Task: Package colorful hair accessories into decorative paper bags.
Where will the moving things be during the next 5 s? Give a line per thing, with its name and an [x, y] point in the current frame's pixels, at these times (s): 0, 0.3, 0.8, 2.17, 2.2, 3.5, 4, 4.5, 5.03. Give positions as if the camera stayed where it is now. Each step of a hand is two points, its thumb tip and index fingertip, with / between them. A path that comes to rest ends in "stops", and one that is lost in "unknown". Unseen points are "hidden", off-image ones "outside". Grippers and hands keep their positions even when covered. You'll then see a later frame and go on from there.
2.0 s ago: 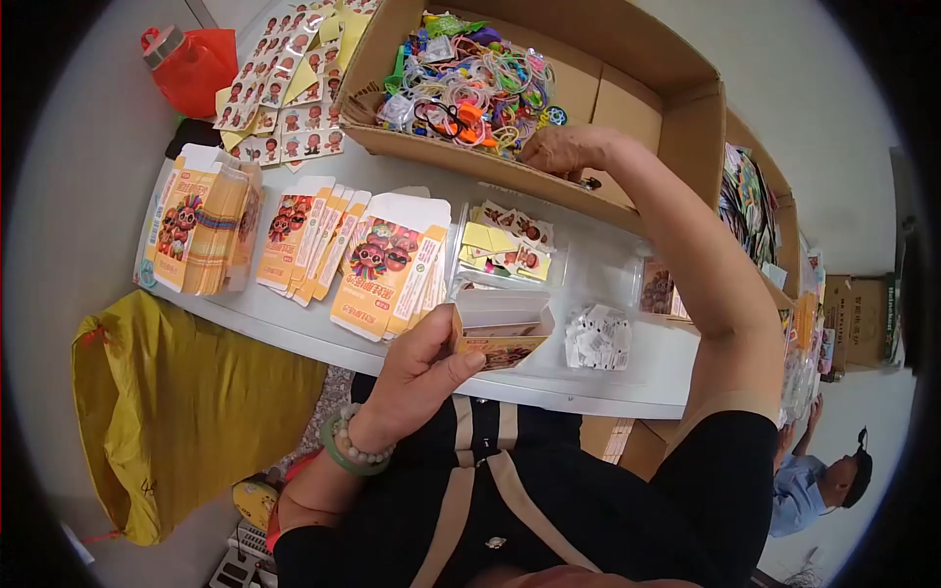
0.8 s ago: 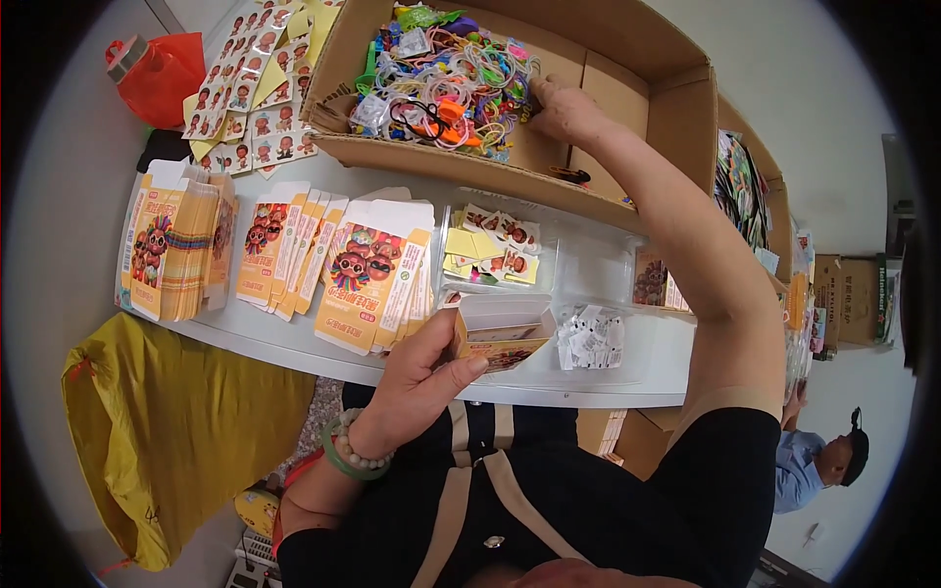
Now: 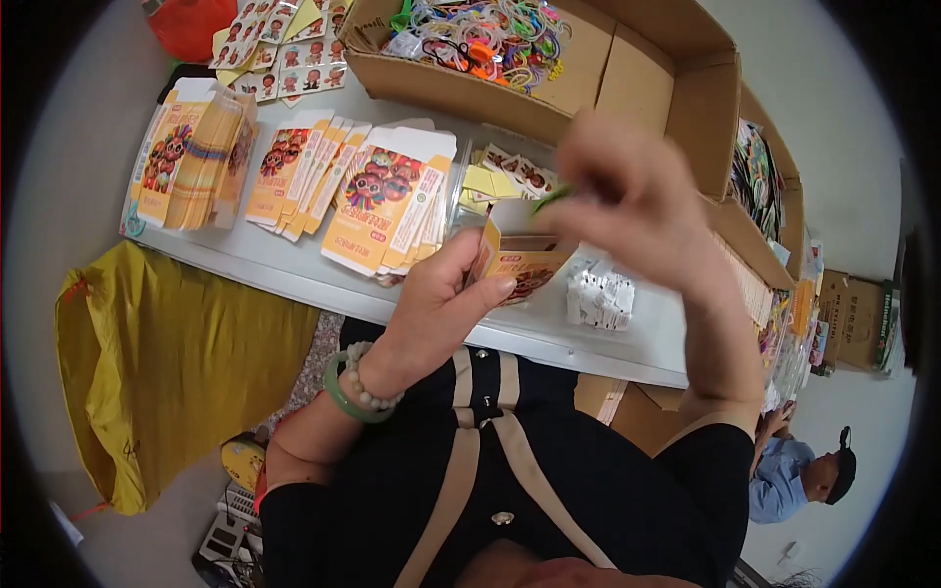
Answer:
orange printed paper box: [523, 262] [514, 286] [476, 312] [494, 268] [495, 267] [537, 333] [518, 383] [479, 398] [479, 397]
green round hair accessory: [553, 197] [529, 270] hidden hidden hidden [516, 340] [503, 387] hidden hidden
yellow elastic hair tie: hidden hidden hidden [558, 57] [562, 53] [528, 338] [514, 386] hidden hidden
left hand: [509, 280]/[513, 257] [508, 307]/[503, 299] [457, 327]/[461, 270] [477, 290]/[488, 249] [478, 286]/[489, 247] [508, 358]/[509, 346] [489, 407]/[505, 364] [451, 371]/[468, 362] [459, 366]/[481, 350]
right hand: [551, 209]/[590, 189] [542, 285]/[548, 250] [593, 335]/[593, 330] [573, 45]/[575, 57] [586, 40]/[585, 53] [628, 308]/[607, 283] [553, 399]/[526, 376] [500, 380]/[486, 379] [501, 376]/[494, 353]

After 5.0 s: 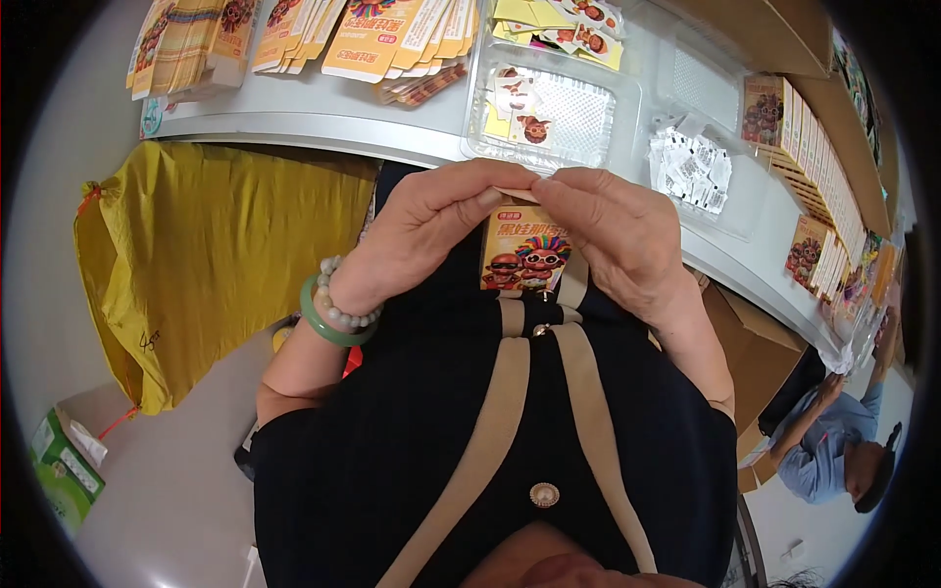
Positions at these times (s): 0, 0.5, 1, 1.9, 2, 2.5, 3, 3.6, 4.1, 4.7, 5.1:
orange printed paper box: [525, 245] [537, 249] [525, 255] [525, 246] [526, 248] [530, 247] [541, 237] [549, 261] stops
left hand: [497, 199]/[531, 182] [526, 256]/[549, 189] [520, 243]/[546, 203] [511, 235]/[518, 168] [513, 244]/[521, 174] [514, 221]/[522, 192] [526, 228]/[541, 181] [537, 239]/[560, 199] [543, 243]/[570, 208] [545, 245]/[577, 207] [547, 250]/[577, 209]
right hand: [557, 219]/[546, 184] [562, 238]/[563, 222] [575, 238]/[563, 214] [566, 239]/[555, 201] [569, 242]/[557, 205] [561, 233]/[549, 208] [588, 222]/[576, 187] [597, 244]/[582, 224] [600, 251]/[584, 236] [599, 252]/[587, 229] [597, 246]/[593, 228]

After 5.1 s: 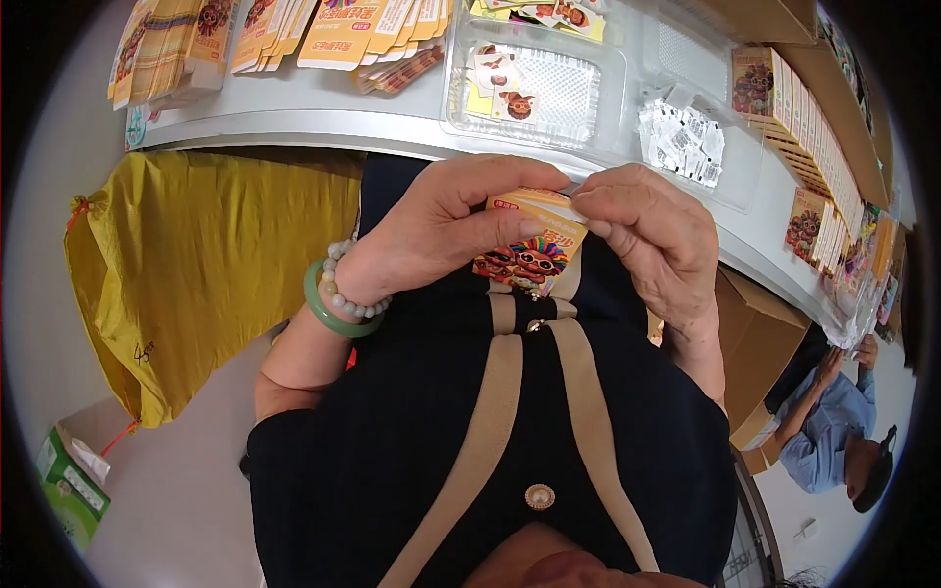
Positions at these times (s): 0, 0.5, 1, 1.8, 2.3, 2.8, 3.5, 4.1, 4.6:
orange printed paper box: [531, 243] [531, 247] [524, 244] [713, 156] [803, 223] stops
orange printed paper box: [338, 26] [338, 26] [338, 26] [338, 26] [338, 26] outside [505, 178] [522, 211] [536, 185]
left hand: [536, 231]/[565, 187] [535, 234]/[557, 186] [531, 220]/[547, 181] [572, 160]/[591, 101] [486, 98]/[485, 73] [379, 32]/outside [517, 184]/[548, 149] [541, 285]/[570, 189] [525, 198]/[528, 136]
right hand: [588, 224]/[583, 205] [597, 236]/[582, 221] [584, 244]/[572, 218] [712, 217]/[744, 170] [804, 233]/[820, 233] [734, 145]/[741, 127] [559, 174]/[585, 99] [561, 277]/[553, 222] [568, 194]/[564, 142]

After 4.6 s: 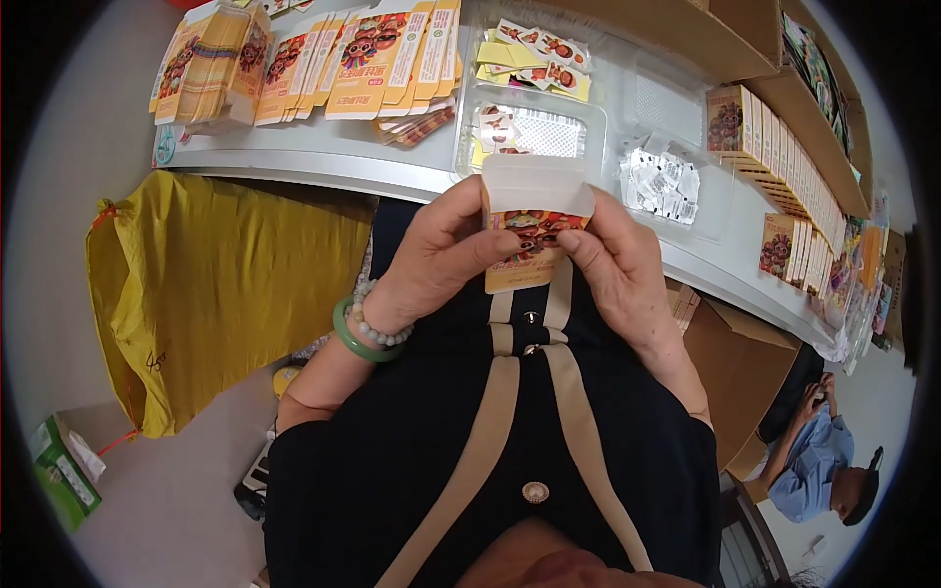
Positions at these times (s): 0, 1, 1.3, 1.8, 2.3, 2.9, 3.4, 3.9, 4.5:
orange printed paper box: [532, 228] [544, 231] [535, 240] [529, 249] [538, 258] [530, 268] [534, 253] [536, 258] [535, 262]
left hand: [522, 237]/[525, 185] [512, 221]/[521, 181] [513, 225]/[514, 187] [519, 226]/[519, 178] [528, 256]/[539, 184] [514, 250]/[527, 206] [521, 236]/[534, 181] [524, 246]/[537, 182] [522, 255]/[539, 195]
right hand: [559, 235]/[556, 191] [572, 234]/[573, 188] [573, 246]/[571, 212] [576, 246]/[568, 213] [579, 227]/[558, 207] [566, 258]/[549, 219] [576, 238]/[563, 205] [588, 246]/[572, 216] [593, 264]/[584, 231]

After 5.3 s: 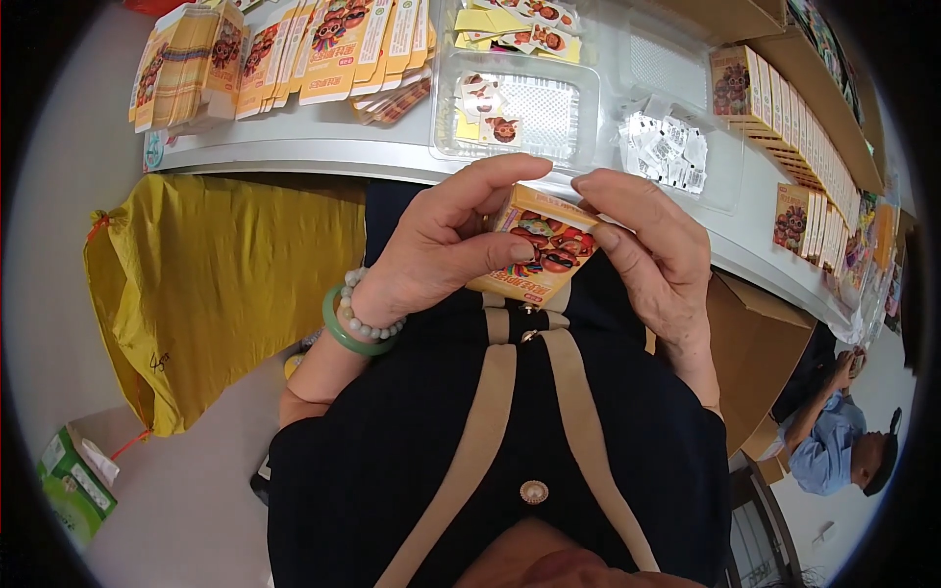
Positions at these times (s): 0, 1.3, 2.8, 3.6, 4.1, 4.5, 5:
orange printed paper box: [540, 247] [507, 173] [594, 86] [599, 119] [570, 104] [561, 99] [594, 122]
pale green card packet: hidden hidden hidden [727, 23] [570, 80] [561, 78] [606, 112]
small white sachet: hidden hidden hidden hidden hidden [684, 124] [638, 134]
left hand: [531, 251]/[545, 164] [499, 192]/[503, 121] [592, 113]/[592, 69] [617, 150]/[613, 117] [557, 118]/[562, 81] [549, 120]/[555, 88] [598, 159]/[592, 126]
right hand: [600, 229]/[586, 204] [572, 212]/[569, 161] unknown

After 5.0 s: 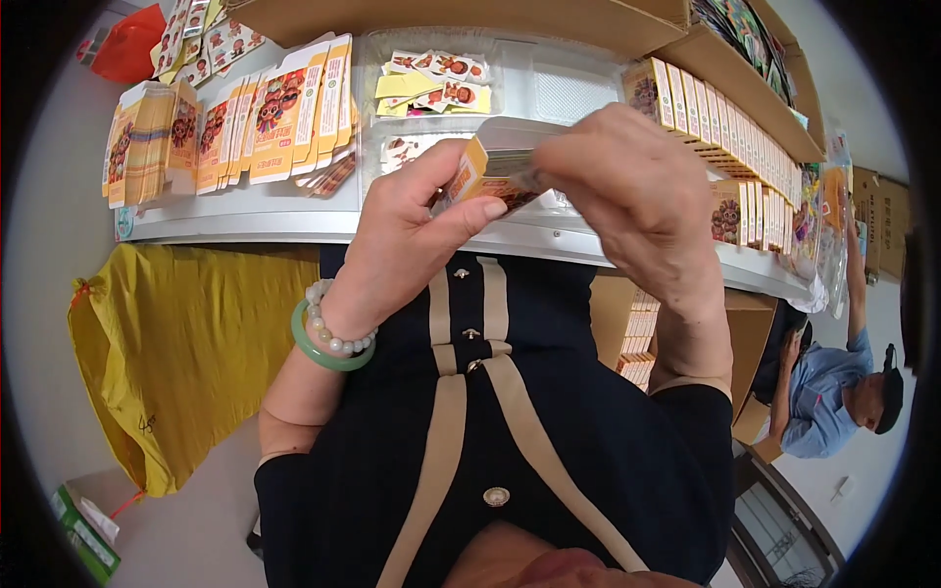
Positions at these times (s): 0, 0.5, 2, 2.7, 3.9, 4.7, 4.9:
orange printed paper box: [497, 173] [444, 158] [476, 171] [480, 169] [339, 168] [401, 171] [425, 175]
pale green card packet: [507, 162] [442, 134] [478, 161] [482, 161] [328, 152] [405, 159] [425, 162]
small white sachet: hidden hidden [613, 168] [631, 148] hidden hidden hidden
left hand: [503, 207]/[497, 177] [436, 177]/[438, 150] [467, 201]/[461, 163] [470, 204]/[467, 167] [334, 197]/[326, 150] [407, 203]/[374, 206] [425, 213]/[412, 192]
right hand: [557, 177]/[560, 153] [574, 157]/[575, 150] [622, 162]/[615, 134] [641, 151]/[636, 126] [441, 172]/[429, 154] [455, 146]/[434, 129] [483, 152]/[455, 119]

